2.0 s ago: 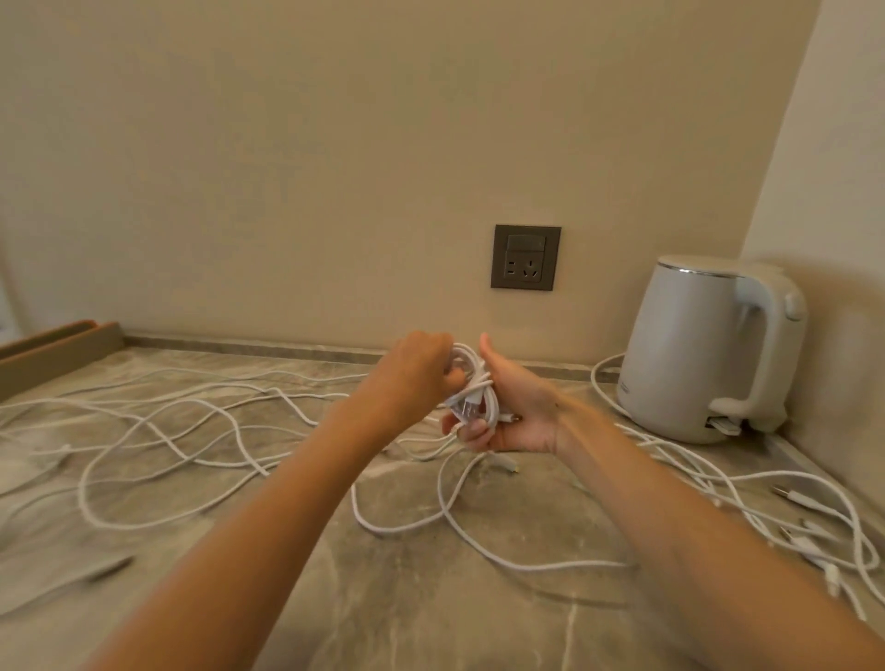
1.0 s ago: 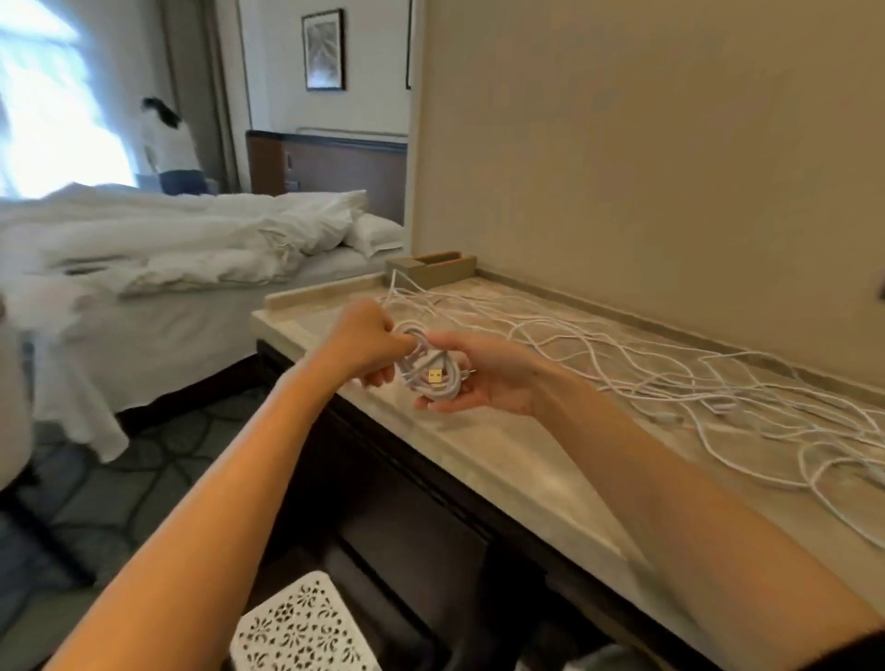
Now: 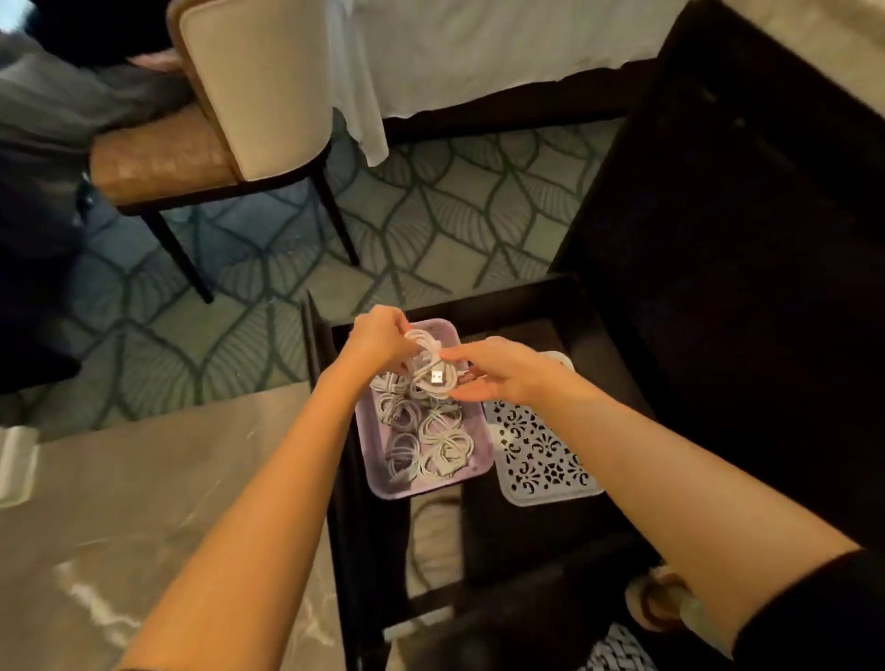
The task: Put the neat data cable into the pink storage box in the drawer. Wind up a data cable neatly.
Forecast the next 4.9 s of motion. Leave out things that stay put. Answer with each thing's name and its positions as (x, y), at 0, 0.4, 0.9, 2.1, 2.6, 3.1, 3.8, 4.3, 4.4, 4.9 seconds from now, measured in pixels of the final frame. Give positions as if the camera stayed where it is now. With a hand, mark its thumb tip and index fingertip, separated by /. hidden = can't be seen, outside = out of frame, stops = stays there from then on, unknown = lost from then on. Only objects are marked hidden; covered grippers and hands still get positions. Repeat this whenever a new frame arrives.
white data cable: (430, 364) (428, 406) (438, 413) hidden hidden hidden hidden hidden hidden hidden
left hand: (411, 346)/(413, 342) (406, 406)/(400, 400) (421, 416)/(416, 413) (734, 111)/(735, 135) unknown
right hand: (440, 360)/(443, 363) (461, 401)/(457, 405) (466, 395)/(457, 403) outside/(870, 159) unknown

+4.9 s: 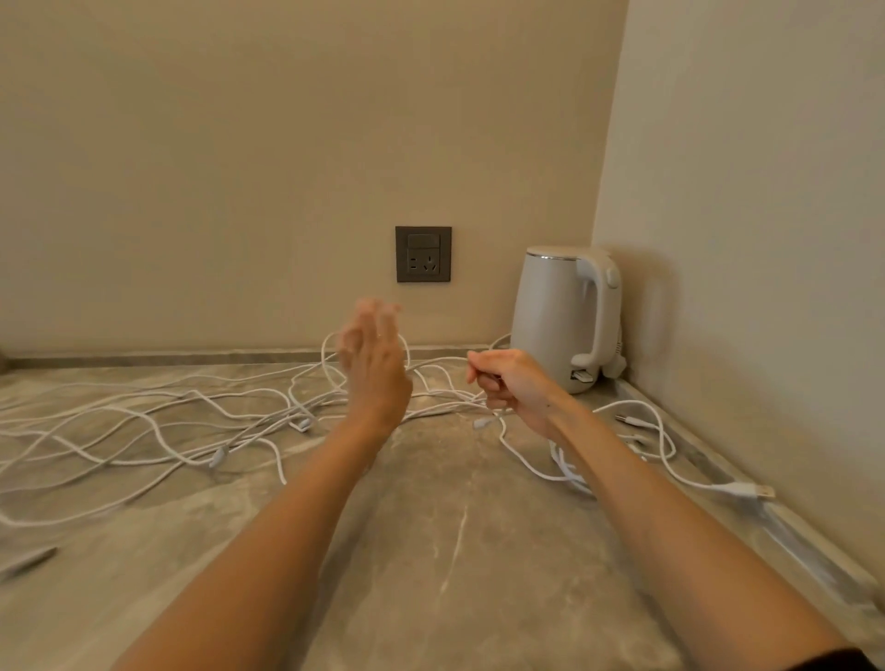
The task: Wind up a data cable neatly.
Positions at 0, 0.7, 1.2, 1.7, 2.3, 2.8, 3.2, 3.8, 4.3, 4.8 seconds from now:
white data cable: (429, 364) (440, 328) (475, 358) (452, 344) (441, 328) (473, 333) (472, 328) (447, 336) (466, 323) (488, 321)
left hand: (380, 364)/(387, 313) (431, 318)/(424, 345) (474, 385)/(467, 410) (440, 323)/(432, 339) (420, 296)/(416, 318) (464, 373)/(460, 396) (462, 362)/(451, 380) (438, 303)/(420, 310) (442, 344)/(453, 360) (471, 360)/(467, 383)
right hand: (467, 356)/(470, 382) (444, 279)/(440, 337) (503, 285)/(486, 318) (463, 296)/(439, 349) (443, 286)/(446, 338) (505, 282)/(473, 296) (485, 279)/(454, 320) (451, 287)/(438, 356) (483, 257)/(438, 287) (510, 273)/(475, 295)

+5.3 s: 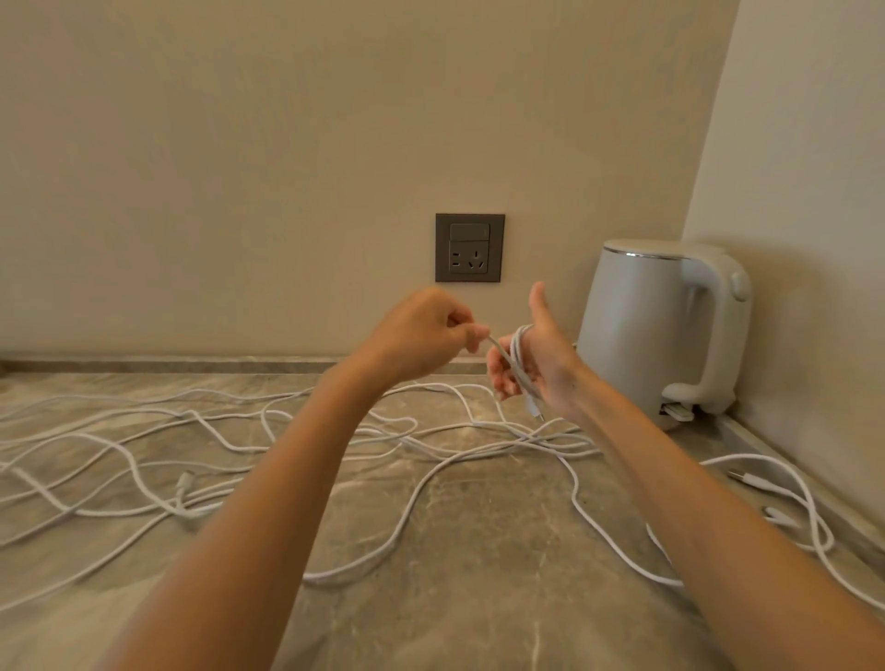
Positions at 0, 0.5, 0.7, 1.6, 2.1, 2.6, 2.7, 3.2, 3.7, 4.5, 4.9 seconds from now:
white data cable: (519, 360) (505, 347) (517, 351) (527, 362) (509, 390) (510, 366) (513, 363) (522, 359) (552, 374) (558, 372) (537, 353)
left hand: (493, 327)/(481, 353) (487, 305)/(483, 340) (468, 346)/(486, 373) (505, 376)/(493, 392) (476, 362)/(465, 368) (464, 340)/(472, 364) (461, 348)/(470, 373) (490, 379)/(493, 406) (518, 402)/(504, 440) (455, 381)/(447, 385) (458, 395)/(458, 393)
right hand: (537, 283)/(490, 369) (511, 276)/(494, 357) (540, 268)/(505, 319) (548, 289)/(500, 355) (507, 309)/(496, 412) (510, 297)/(494, 375) (515, 290)/(485, 361) (560, 285)/(519, 303) (554, 311)/(532, 323) (569, 318)/(567, 343) (562, 282)/(583, 327)

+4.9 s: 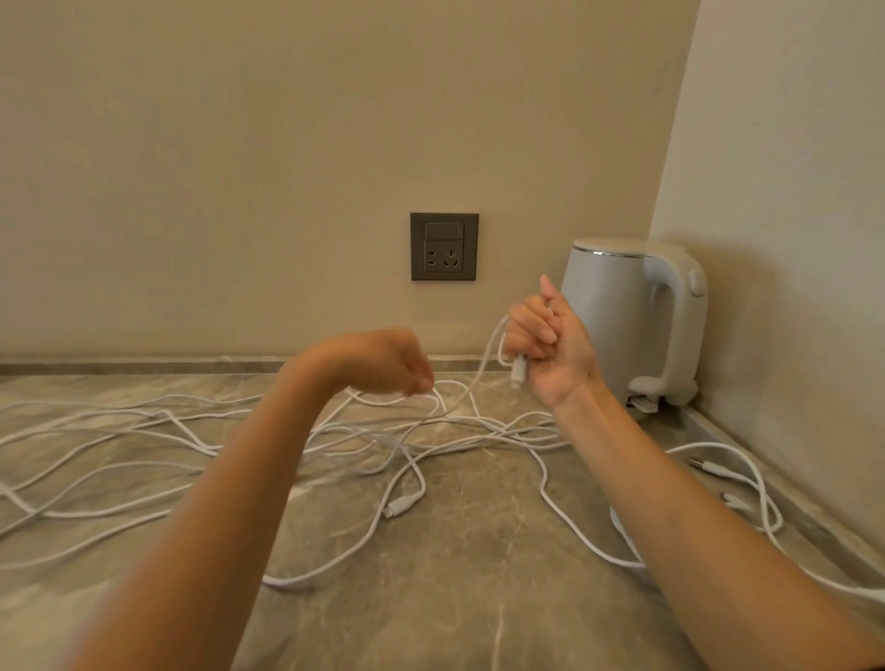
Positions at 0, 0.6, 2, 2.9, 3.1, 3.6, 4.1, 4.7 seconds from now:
white data cable: (506, 349) (480, 362) (444, 319) (475, 320) (468, 355) (452, 381) (509, 288) (467, 354)
left hand: (430, 391)/(431, 389) (477, 305)/(498, 361) (416, 286)/(434, 322) (462, 361)/(456, 388) (438, 368)/(428, 390) (432, 288)/(422, 321) (462, 330)/(456, 361) (434, 349)/(426, 368)
right hand: (530, 280)/(548, 323) (479, 286)/(497, 365) (474, 297)/(467, 316) (492, 285)/(506, 304) (474, 315)/(495, 335) (452, 355)/(457, 375) (531, 275)/(524, 284) (471, 321)/(503, 351)

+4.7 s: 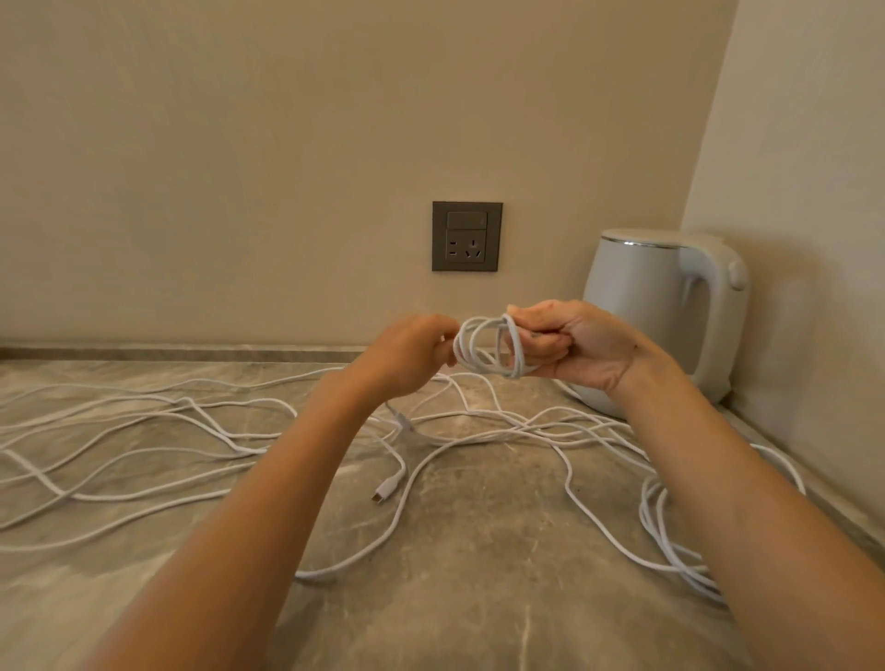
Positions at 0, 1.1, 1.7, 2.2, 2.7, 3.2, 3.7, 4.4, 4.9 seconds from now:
white data cable: (492, 346) (524, 289) (483, 371) (464, 404) (468, 411) (476, 415) (480, 417) (481, 425) (485, 401)
left hand: (457, 341)/(448, 359) (488, 325)/(496, 350) (463, 370)/(482, 365) (454, 370)/(462, 373) (457, 392)/(462, 384) (468, 403)/(463, 397) (465, 406)/(462, 406) (461, 412)/(459, 409) (466, 387)/(464, 395)
right hand: (498, 312)/(533, 343) (543, 274)/(536, 280) (490, 335)/(516, 360) (458, 377)/(453, 396) (463, 391)/(458, 409) (472, 400)/(467, 407) (475, 400)/(469, 411) (473, 406)/(468, 416) (476, 379)/(464, 382)

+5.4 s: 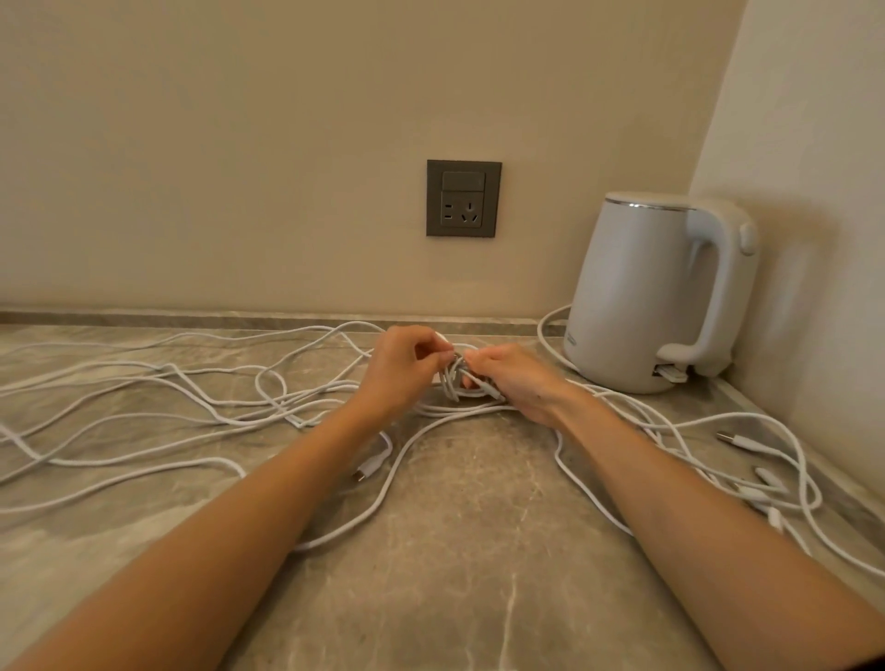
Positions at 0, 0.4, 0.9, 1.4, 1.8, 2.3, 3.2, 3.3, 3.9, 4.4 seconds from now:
white data cable: (460, 378) (463, 381) (465, 385) (459, 379) (453, 377) (464, 360) (459, 379) (460, 381) (459, 383) (465, 354)
left hand: (452, 349)/(453, 349) (461, 365)/(453, 373) (444, 368)/(447, 373) (449, 356)/(450, 348) (446, 351)/(451, 352) (452, 332)/(454, 337) (445, 347)/(447, 351) (446, 349)/(449, 354) (451, 351)/(446, 349) (451, 319)/(449, 319)
right hand: (460, 351)/(453, 377) (456, 357)/(449, 386) (455, 350)/(455, 385) (461, 354)/(453, 382) (459, 350)/(444, 372) (462, 340)/(455, 363) (459, 354)/(449, 369) (456, 358)/(445, 371) (461, 372)/(455, 371) (470, 336)/(468, 338)

